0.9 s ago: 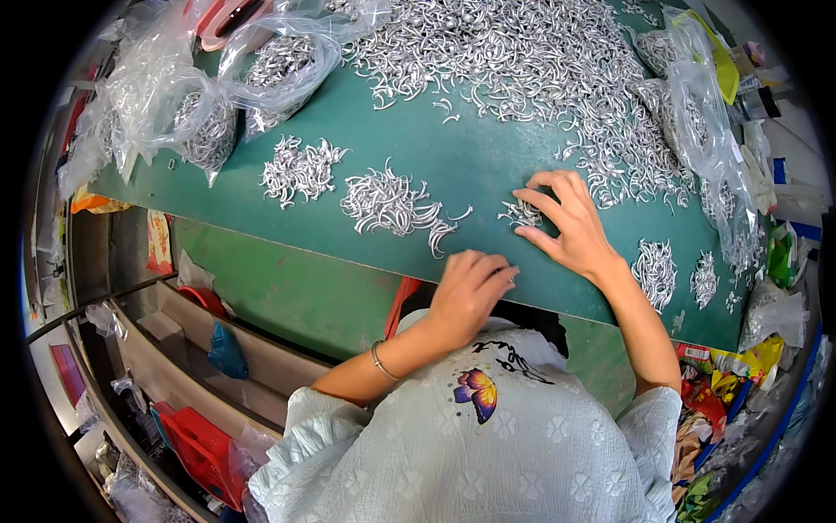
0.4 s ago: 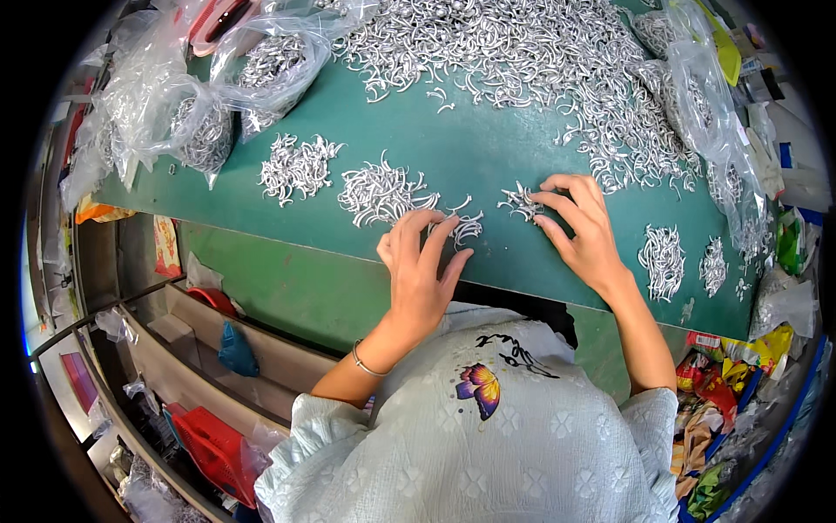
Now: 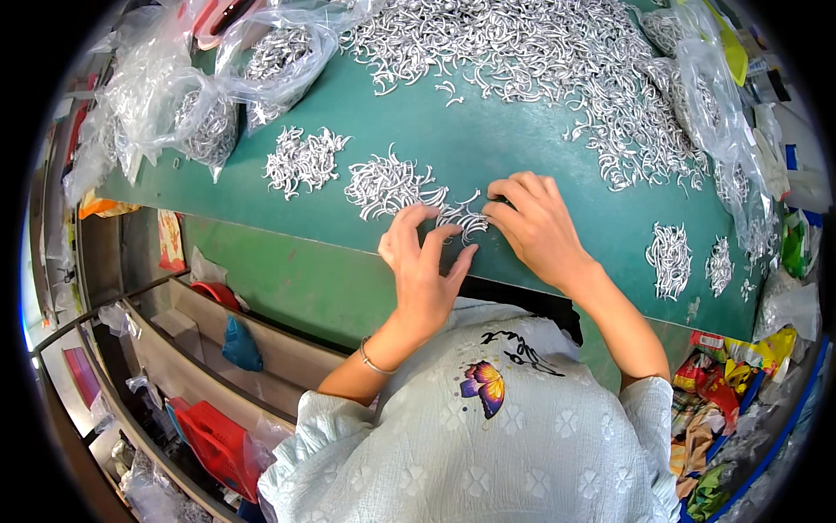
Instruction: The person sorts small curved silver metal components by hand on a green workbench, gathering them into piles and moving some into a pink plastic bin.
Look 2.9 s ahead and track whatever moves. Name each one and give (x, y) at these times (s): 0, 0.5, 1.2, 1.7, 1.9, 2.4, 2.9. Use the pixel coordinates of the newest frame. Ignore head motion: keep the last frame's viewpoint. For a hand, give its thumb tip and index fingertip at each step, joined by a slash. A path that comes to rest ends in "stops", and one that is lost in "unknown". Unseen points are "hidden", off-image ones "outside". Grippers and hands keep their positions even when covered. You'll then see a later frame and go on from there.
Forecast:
small bunch of curved silver metal pieces: hidden hidden (529, 197) (507, 173) (498, 164) (456, 146) (415, 130)
left hand: (465, 250)/(457, 229) (453, 254)/(447, 240) (461, 220)/(465, 203) (444, 232)/(448, 216) (402, 195)/(375, 164) (435, 211)/(420, 179) (446, 206)/(434, 166)
right hand: (497, 221)/(491, 209) (493, 218)/(490, 208) (521, 239)/(527, 170) (490, 180)/(502, 169) (481, 165)/(495, 159) (395, 132)/(394, 123) (449, 136)/(443, 110)

